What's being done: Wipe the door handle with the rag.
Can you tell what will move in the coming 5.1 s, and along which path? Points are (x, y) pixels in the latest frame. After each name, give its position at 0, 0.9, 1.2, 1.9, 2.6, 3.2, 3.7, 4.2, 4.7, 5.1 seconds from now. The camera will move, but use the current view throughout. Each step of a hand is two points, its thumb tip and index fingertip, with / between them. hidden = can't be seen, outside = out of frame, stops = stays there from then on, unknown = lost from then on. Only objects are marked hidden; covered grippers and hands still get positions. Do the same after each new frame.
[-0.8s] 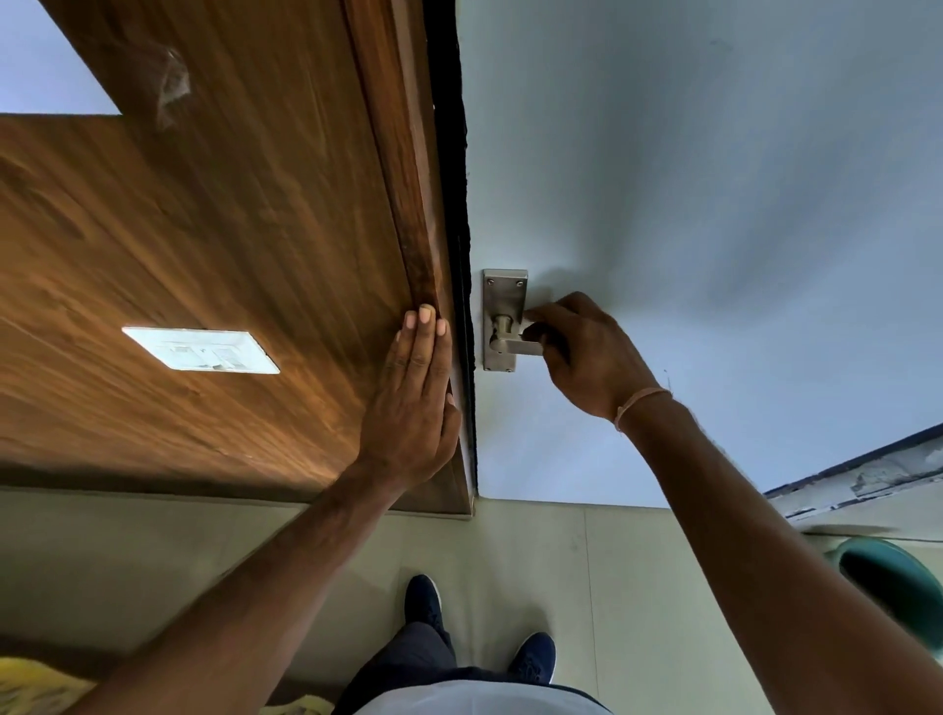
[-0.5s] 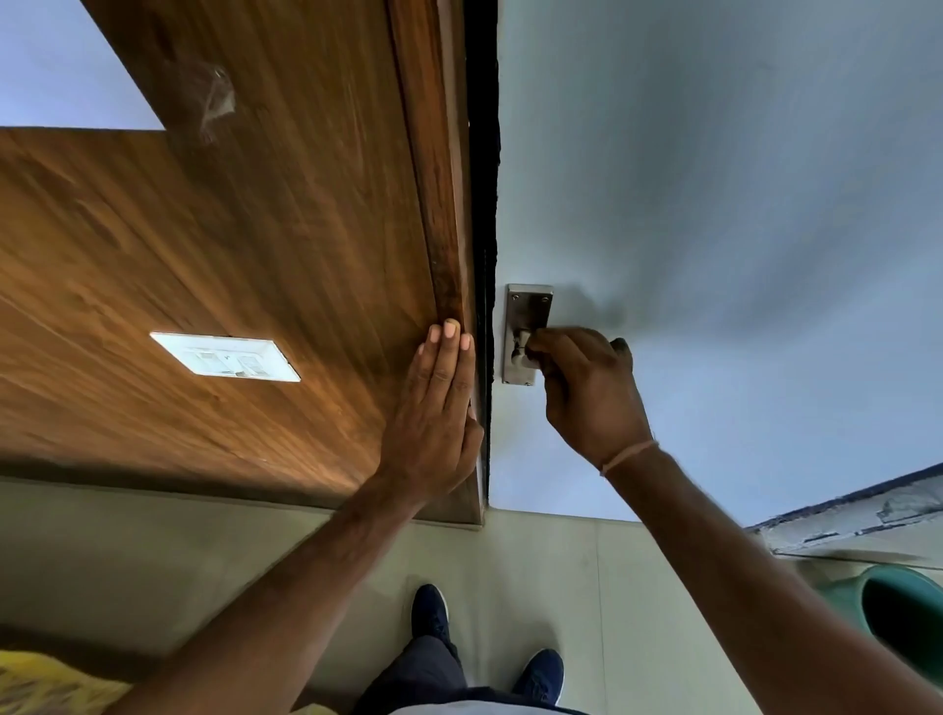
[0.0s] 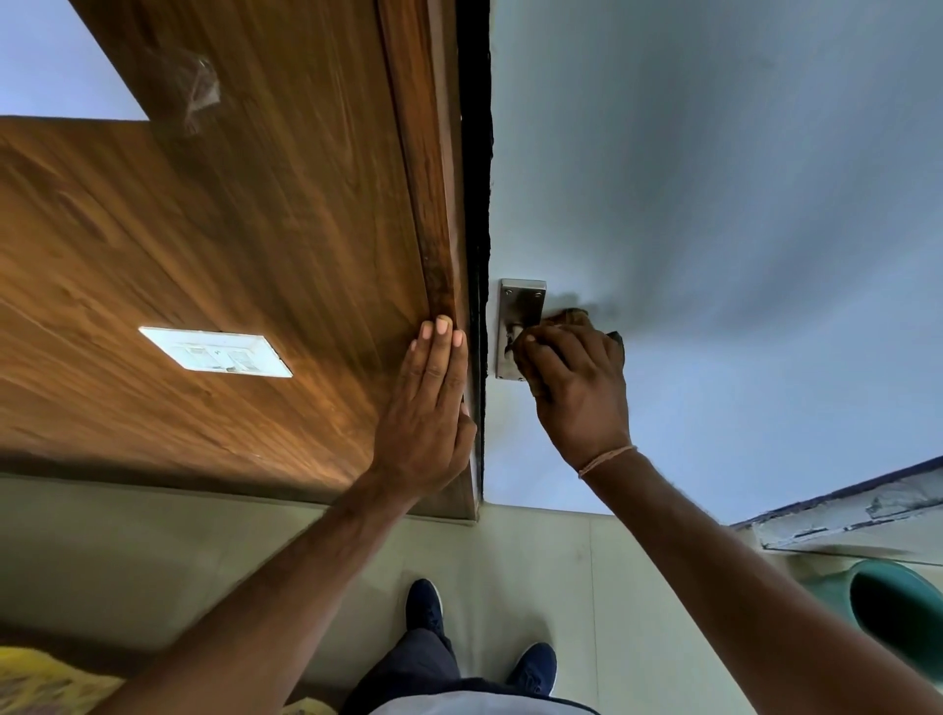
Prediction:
brown rag: (567, 324) (567, 331) (576, 333) (546, 340) (583, 386) (520, 381) (601, 358) (565, 360) (644, 411) (810, 543)
left hand: (457, 398)/(450, 332) (455, 399)/(451, 331) (452, 399)/(450, 333) (448, 399)/(449, 332) (459, 397)/(451, 333) (452, 400)/(450, 334) (454, 399)/(446, 332) (456, 403)/(449, 334) (579, 390)/(601, 377) (808, 485)/(794, 486)
right hand: (538, 353)/(536, 342) (505, 373)/(500, 374) (522, 354)/(502, 331) (531, 354)/(508, 337) (599, 376)/(607, 357) (532, 373)/(516, 346) (605, 375)/(597, 337) (553, 394)/(525, 353) (676, 390)/(630, 378) (887, 540)/(846, 514)

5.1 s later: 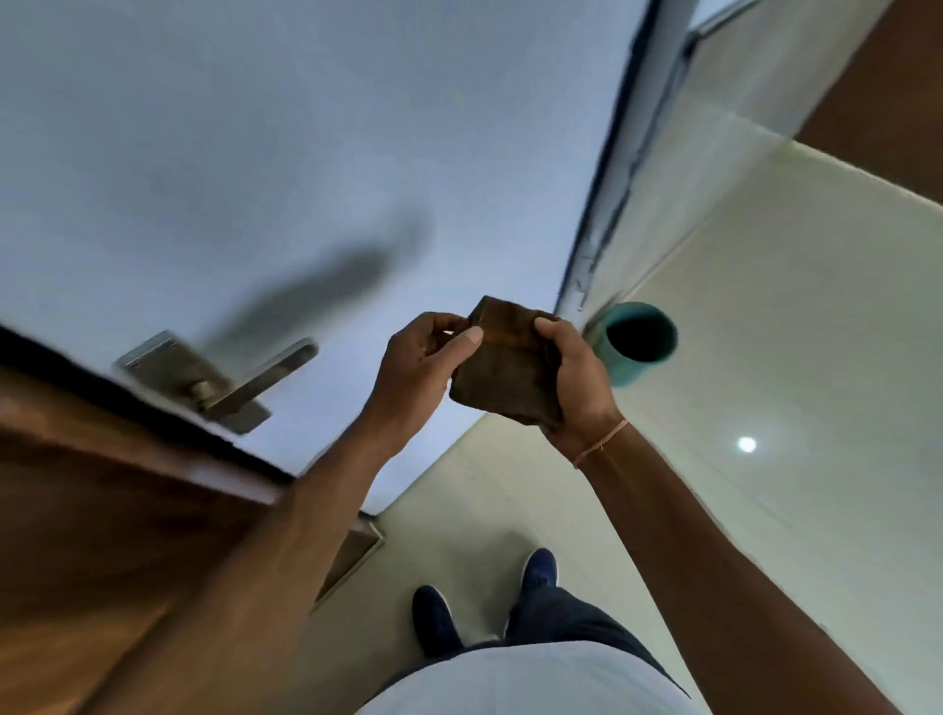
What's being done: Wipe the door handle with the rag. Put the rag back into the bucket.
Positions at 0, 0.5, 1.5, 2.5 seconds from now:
brown rag: (508, 361) (719, 319) (792, 187) (686, 291)
left hand: (475, 327)/(476, 333) (721, 278)/(707, 297) (796, 164)/(791, 177) (672, 288)/(651, 288)
right hand: (536, 322)/(511, 324) (698, 352)/(721, 311) (800, 189)/(792, 191) (688, 285)/(686, 284)

